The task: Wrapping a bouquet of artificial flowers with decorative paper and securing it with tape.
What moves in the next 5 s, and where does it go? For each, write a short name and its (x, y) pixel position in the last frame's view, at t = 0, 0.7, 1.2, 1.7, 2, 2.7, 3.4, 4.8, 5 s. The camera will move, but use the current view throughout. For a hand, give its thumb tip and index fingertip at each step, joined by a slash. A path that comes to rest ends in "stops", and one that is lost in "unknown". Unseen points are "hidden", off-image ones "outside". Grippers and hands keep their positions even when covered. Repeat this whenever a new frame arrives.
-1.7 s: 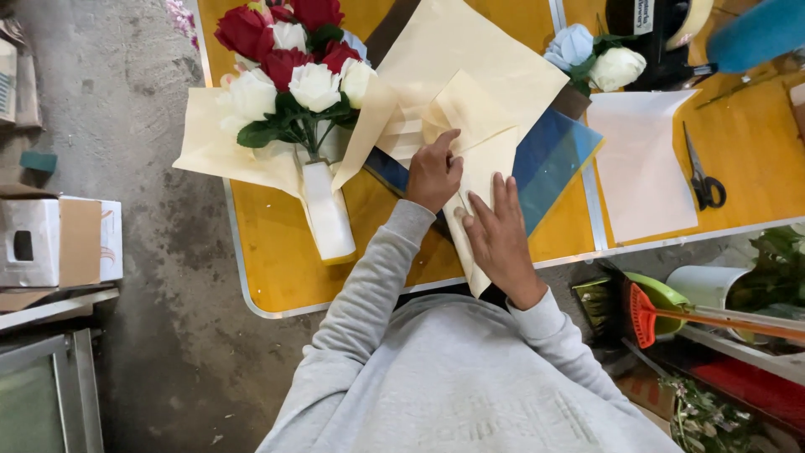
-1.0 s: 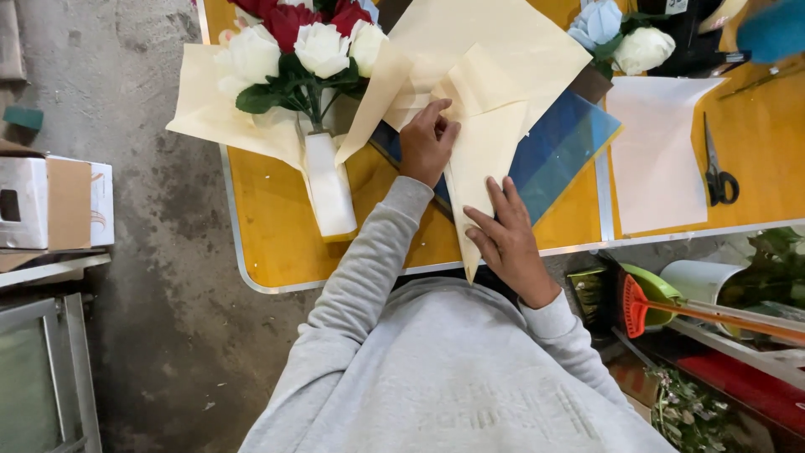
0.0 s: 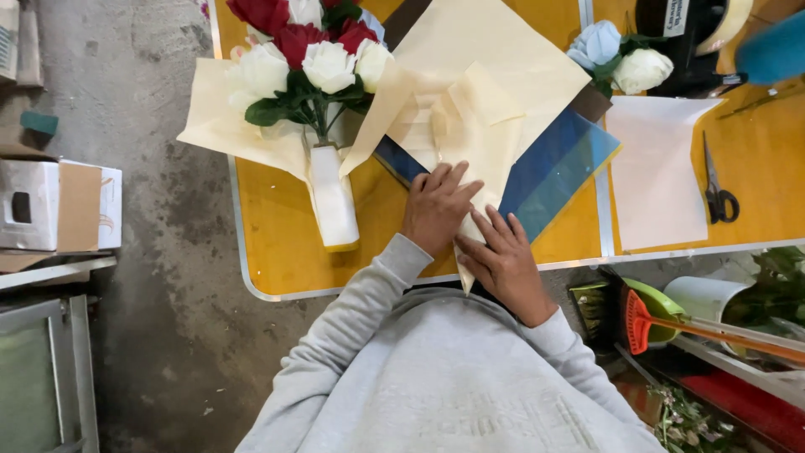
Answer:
bouquet of artificial roses: (312, 76) (312, 76) (312, 76) (312, 76) (312, 76) (316, 59) outside (374, 38) (375, 20)
folded cream wrapping paper: (478, 154) (475, 159) (474, 159) (468, 163) (468, 151) (548, 99) (624, 93) outside (601, 5)
left hand: (475, 204)/(480, 184) (472, 200)/(468, 167) (470, 196)/(464, 168) (461, 190)/(463, 168) (389, 205)/(366, 182) (367, 197)/(340, 169) (378, 172)/(409, 144) (418, 179)/(411, 140) (415, 171)/(412, 143)
right hand: (457, 261)/(456, 242) (475, 216)/(525, 170) (467, 204)/(491, 197) (448, 210)/(463, 187) (465, 200)/(471, 181) (525, 172)/(544, 140) (561, 188)/(612, 158) (485, 145)/(510, 104) (468, 152)/(495, 112)

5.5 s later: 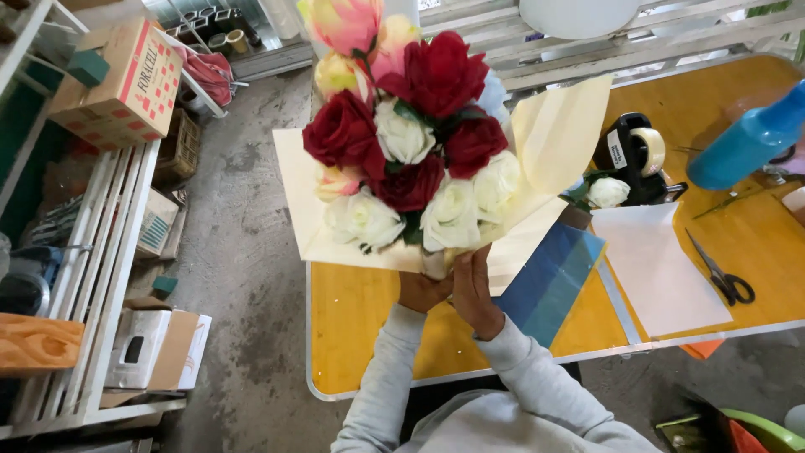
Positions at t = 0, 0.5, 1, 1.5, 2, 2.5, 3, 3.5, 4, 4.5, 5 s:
bouquet of artificial roses: (409, 161) (439, 154) (447, 162) (439, 155) (421, 201) (420, 203) (406, 176) (499, 146) (555, 152) (563, 149) (435, 190)
folded cream wrapping paper: (551, 151) (557, 145) (570, 162) (552, 157) (545, 184) (536, 194) (543, 171) (581, 159) (488, 134) (502, 167) (515, 196)
left hand: (463, 257)/(433, 224) (454, 259)/(442, 225) (464, 260)/(437, 225) (449, 252)/(418, 227) (438, 281)/(410, 245) (432, 288)/(421, 258) (453, 280)/(439, 246) (466, 249)/(466, 232) (446, 230)/(490, 214) (471, 262)/(466, 219) (460, 300)/(434, 281)
right hand: (467, 255)/(472, 256) (476, 240)/(502, 205) (461, 242)/(496, 209) (469, 248)/(521, 213) (565, 181)/(582, 140) (560, 161)/(562, 134) (560, 216)/(559, 179) (532, 229)/(523, 190) (556, 227)/(541, 192) (558, 222)/(533, 190) (519, 226)/(494, 208)

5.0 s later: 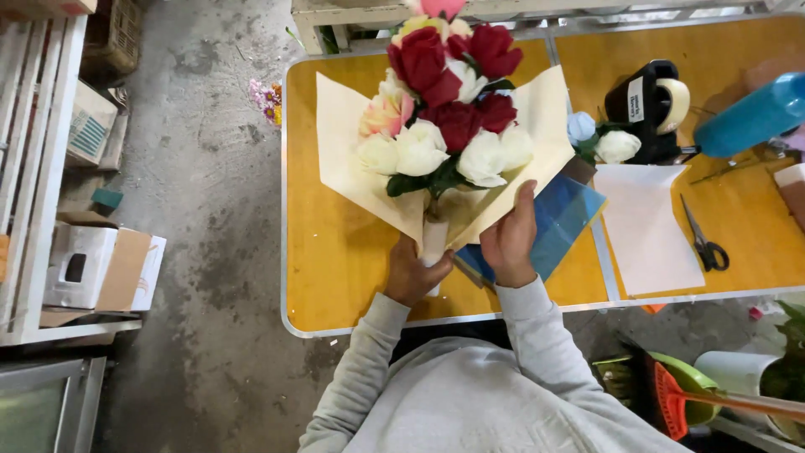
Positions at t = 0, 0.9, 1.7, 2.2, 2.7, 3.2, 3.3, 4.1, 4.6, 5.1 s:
bouquet of artificial roses: (443, 126) (438, 97) (417, 162) (416, 164) (412, 166) (414, 166) (414, 168) (419, 159) (421, 163) (427, 159)
folded cream wrapping paper: (538, 145) (559, 114) (502, 166) (498, 167) (494, 171) (493, 173) (494, 173) (501, 174) (508, 178) (522, 179)
left hand: (455, 253)/(427, 230) (469, 212)/(443, 175) (342, 205)/(349, 211) (352, 181)/(353, 180) (357, 173)/(362, 174) (339, 194)/(335, 198) (378, 211)/(339, 220) (386, 209)/(355, 202) (456, 260)/(422, 241) (470, 264)/(436, 248)
right hand: (537, 180)/(510, 156) (474, 190)/(535, 154) (431, 259)/(501, 193) (435, 269)/(448, 224) (441, 269)/(422, 240) (428, 264)/(421, 231) (427, 265)/(420, 236) (437, 264)/(432, 227) (471, 252)/(511, 221) (471, 239)/(505, 211)

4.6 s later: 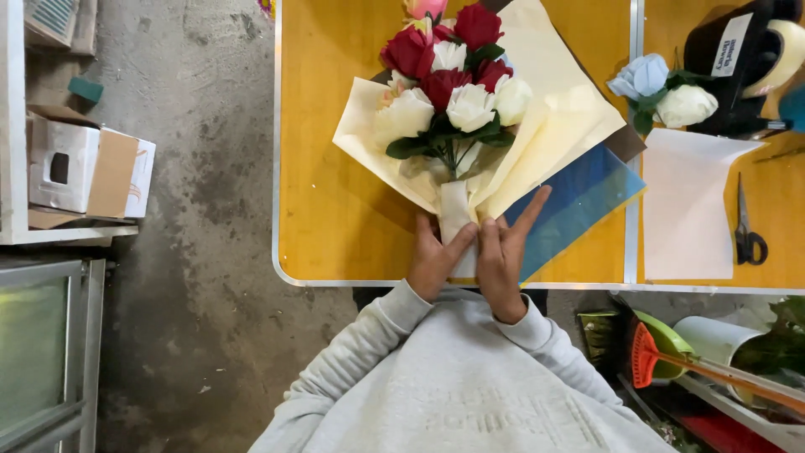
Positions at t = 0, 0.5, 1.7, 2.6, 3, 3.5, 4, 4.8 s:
bouquet of artificial roses: (449, 103) (457, 98) (495, 16) (589, 37) (649, 190) (636, 188) (662, 273) (661, 216)
folded cream wrapping paper: (553, 138) (569, 140) (689, 53) (714, 128) (716, 36) (718, 31) (663, 156) (613, 8)
left hand: (473, 226)/(436, 196) (488, 234)/(451, 206) (477, 175)/(471, 124) (464, 153)/(451, 138) (483, 169)/(465, 131) (486, 129)/(478, 129) (487, 186)/(487, 170) (520, 146)/(551, 118)
right hand: (492, 221)/(546, 191) (494, 205)/(539, 175) (677, 168)/(675, 81) outside/(794, 52) (804, 94)/outside outside (710, 180)/(590, 154) (785, 61)/(630, 87)

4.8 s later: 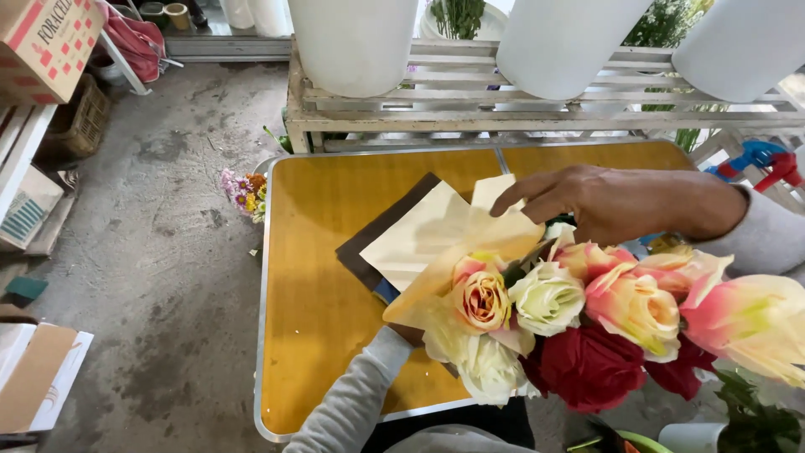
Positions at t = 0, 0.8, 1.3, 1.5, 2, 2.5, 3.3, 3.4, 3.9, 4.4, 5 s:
bouquet of artificial roses: (572, 308) (513, 252) (488, 215) (468, 222) (477, 226) (515, 226) (453, 229) (448, 227) (442, 254) (428, 267) (430, 272)
folded cream wrapping paper: (497, 195) (549, 168) (533, 318) (505, 314) (506, 282) (449, 203) (404, 218) (402, 217) (403, 248) (388, 262) (394, 266)
left hand: (467, 277)/(482, 257) (478, 302)/(469, 267) (462, 327)/(448, 293) (437, 326)/(426, 291) (387, 294)/(376, 273) (445, 341)/(398, 294) (434, 344)/(407, 307) (434, 348)/(411, 312) (430, 378)/(412, 334) (406, 380)/(370, 333) (613, 280)/(604, 281)
right hand: (581, 212)/(519, 231) (684, 280)/(697, 264) (459, 315)/(457, 312) (476, 303)/(479, 290) (455, 347)/(484, 309) (424, 311)/(425, 302) (567, 326)/(630, 292) (534, 319)/(549, 279) (485, 273)/(477, 249) (483, 242)/(477, 224) (639, 233)/(640, 254)

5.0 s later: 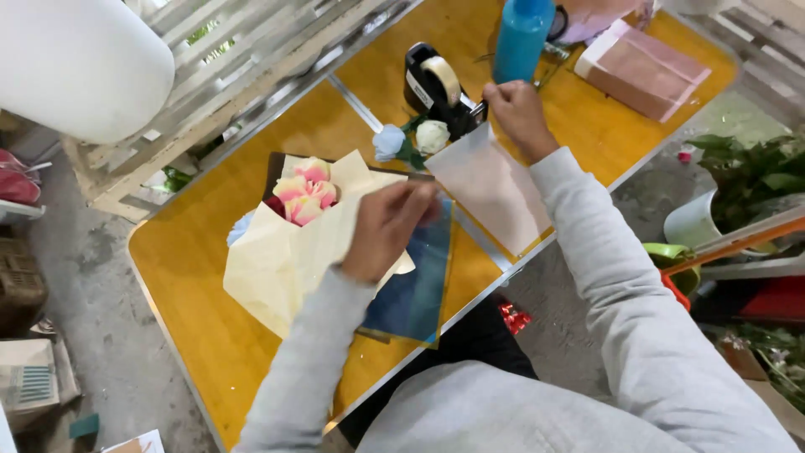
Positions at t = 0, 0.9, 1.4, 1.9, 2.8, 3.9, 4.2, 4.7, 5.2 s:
pale pinkish-white paper sheet: (491, 189) (491, 189) (495, 206) (311, 262) (398, 191) (485, 190) stops
strip of clear tape: hidden (492, 114) (495, 142) (364, 283) hidden (482, 286) (375, 287) (230, 200) (224, 175)
left hand: (425, 192)/(431, 189) (494, 106)/(492, 124) (491, 132)/(487, 133) (355, 291)/(346, 282) (469, 205)/(479, 187) (468, 219)/(467, 193) (301, 322)/(311, 305) (267, 229)/(276, 224) (253, 226)/(259, 220)
right hand: (484, 86)/(498, 108) (495, 119)/(495, 128) (499, 139)/(500, 149) (380, 281)/(383, 286) (437, 416)/(444, 411) (504, 294)/(503, 289) (399, 295)/(392, 286) (285, 266)/(230, 196) (267, 248)/(225, 178)

